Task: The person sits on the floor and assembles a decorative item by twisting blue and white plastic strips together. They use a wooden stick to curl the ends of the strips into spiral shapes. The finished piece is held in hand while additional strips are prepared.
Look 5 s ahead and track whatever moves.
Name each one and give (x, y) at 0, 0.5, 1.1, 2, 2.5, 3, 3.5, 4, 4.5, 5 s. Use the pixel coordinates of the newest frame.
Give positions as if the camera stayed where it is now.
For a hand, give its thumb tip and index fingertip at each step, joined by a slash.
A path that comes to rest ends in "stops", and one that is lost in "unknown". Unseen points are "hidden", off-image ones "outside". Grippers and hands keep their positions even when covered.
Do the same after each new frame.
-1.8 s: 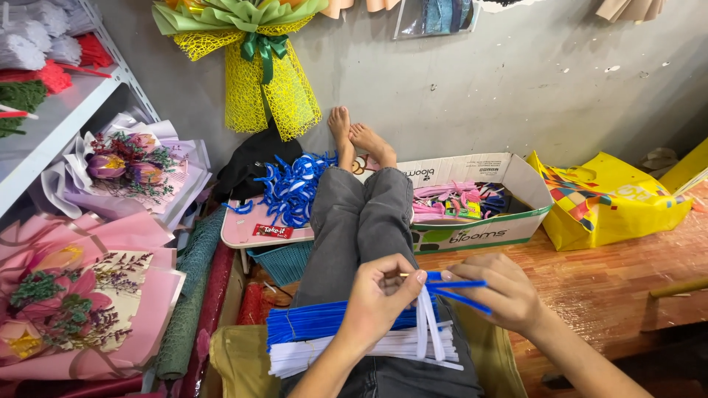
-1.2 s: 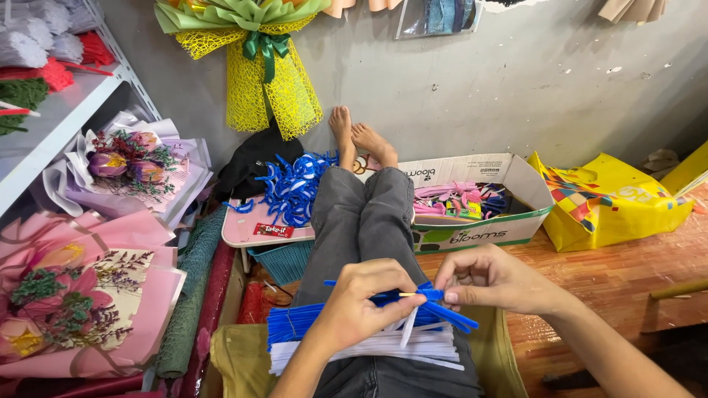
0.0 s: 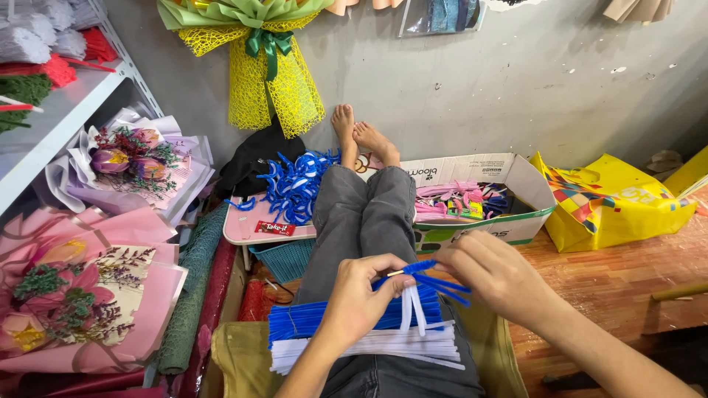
blue and white pipe cleaner piece: (408, 276) (349, 234) (325, 255) (356, 291) (328, 295) (338, 270) (361, 279) (358, 279) (347, 271) (368, 286)
thin wooden stick: (400, 272) (487, 205) (427, 240) (440, 227) (401, 287) (349, 367) (438, 233) (366, 380) (362, 366) hidden
left hand: (418, 275)/(414, 283) (348, 237)/(353, 237) (317, 261)/(313, 235) (351, 297)/(359, 286) (331, 297)/(347, 286) (335, 268)/(357, 263) (365, 280)/(380, 269) (358, 275)/(372, 269) (349, 270)/(353, 256) (372, 285)/(372, 276)
right hand: (437, 271)/(439, 258) (509, 202)/(509, 212) (431, 258)/(425, 235) (444, 244)/(436, 237) (370, 331)/(366, 324) (372, 363)/(373, 357) (448, 244)/(453, 248) (393, 375)/(390, 374) (380, 357)/(384, 361) (389, 312)/(375, 292)

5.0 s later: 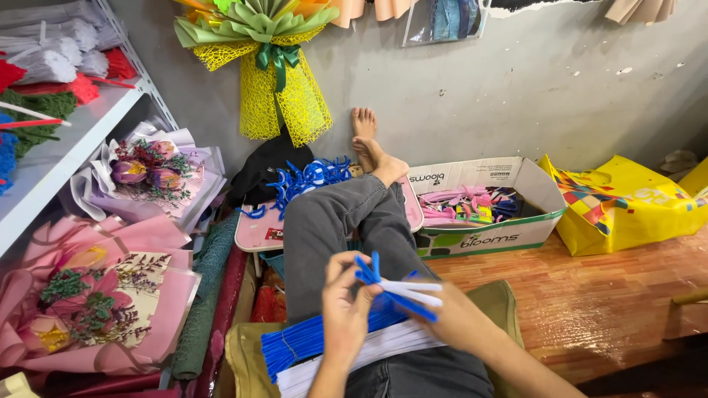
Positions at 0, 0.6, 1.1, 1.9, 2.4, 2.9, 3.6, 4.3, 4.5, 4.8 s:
blue and white pipe cleaner piece: (378, 284) (372, 281) (396, 290) (387, 284) (402, 300) (384, 293) (383, 287) (384, 281) (379, 276) (379, 274)
thin wooden stick: hidden hidden hidden hidden (403, 260) (394, 308) (389, 310) hidden hidden hidden
left hand: (382, 281)/(381, 275) (375, 278)/(367, 284) (397, 290)/(390, 291) (388, 280)/(381, 290) (390, 299)/(398, 295) (389, 295)/(384, 282) (379, 285)/(397, 276) (386, 277)/(388, 272) (378, 276)/(378, 281) (379, 273)/(379, 288)
right hand: (399, 309)/(385, 290) (396, 316)/(395, 307) (399, 298)/(408, 298) (415, 312)/(396, 293) (418, 279)/(419, 286) (418, 304)/(412, 307) (412, 304)/(412, 308) (421, 293)/(411, 277) (424, 296)/(413, 288) (408, 295)/(406, 295)

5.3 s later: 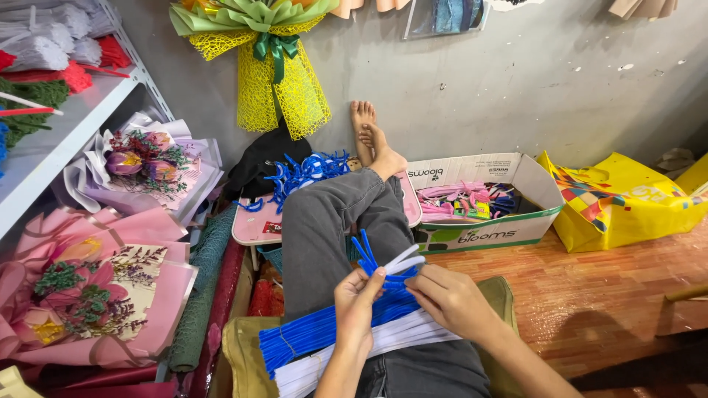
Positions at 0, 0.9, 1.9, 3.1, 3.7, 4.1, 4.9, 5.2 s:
blue and white pipe cleaner piece: (382, 273) (400, 281) (353, 256) (365, 265) (361, 262) (379, 269) (392, 273) (374, 267)
thin wooden stick: hidden hidden (439, 290) (423, 375) stops
left hand: (381, 269)/(377, 285) (401, 276)/(414, 290) (356, 257)/(363, 259) (366, 263)/(371, 275) (362, 258)/(368, 279) (379, 267)/(389, 280) (393, 270)/(404, 285) (379, 267)/(381, 273)
right hand: (409, 291)/(408, 285) (430, 307)/(428, 295) (465, 291)/(462, 291) (394, 285)/(394, 293) (440, 256)/(439, 269) (470, 230)/(470, 236) (482, 226)/(488, 230) (452, 231)/(457, 225)

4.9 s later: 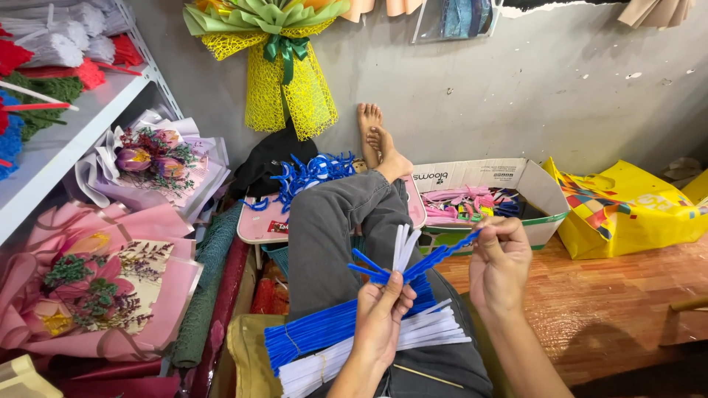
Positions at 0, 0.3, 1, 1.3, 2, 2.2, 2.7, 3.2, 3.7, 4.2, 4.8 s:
blue and white pipe cleaner piece: (397, 274) (379, 268) (400, 280) (400, 279) (404, 288) (415, 295) (431, 315) (459, 336) (392, 277) (408, 285) (412, 284)
left hand: (398, 271)/(408, 287) (384, 268)/(386, 274) (405, 282)/(402, 282) (398, 280)/(399, 277) (399, 283)/(404, 292) (409, 291)/(417, 296) (439, 307)/(432, 321) (469, 333)/(464, 340) (393, 279)/(393, 279) (412, 286)/(419, 302) (414, 285)/(417, 288)
right hand: (488, 229)/(494, 233) (458, 234)/(462, 228) (410, 274)/(410, 263) (421, 274)/(419, 274) (426, 276)/(431, 283) (456, 268)/(460, 270) (515, 248)/(518, 248) (541, 243)/(541, 247) (444, 244)/(433, 214) (408, 276)/(368, 261) (418, 276)/(378, 245)

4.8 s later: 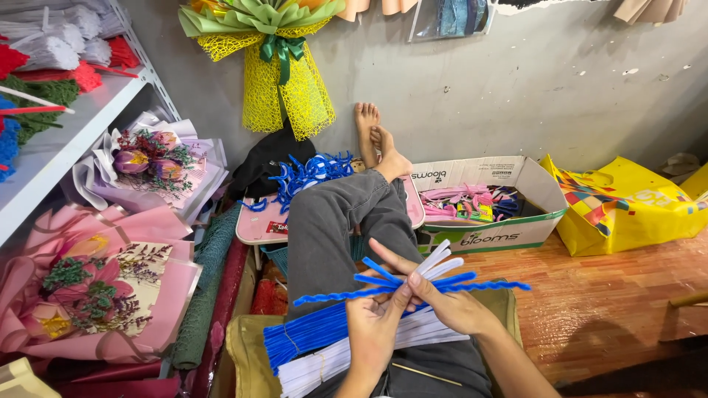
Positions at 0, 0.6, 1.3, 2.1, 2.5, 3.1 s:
blue and white pipe cleaner piece: (408, 283) (412, 283) (412, 304) (430, 292) (427, 290) (420, 288)
left hand: (411, 284)/(414, 287) (411, 282)/(408, 281) (401, 319)/(408, 341) (419, 298)/(418, 313) (416, 291)/(421, 287) (407, 284)/(417, 286)
right hand: (413, 275)/(375, 244) (414, 273)/(376, 244) (399, 318)/(371, 274) (411, 288)/(375, 275) (415, 282)/(373, 259) (425, 270)/(374, 246)

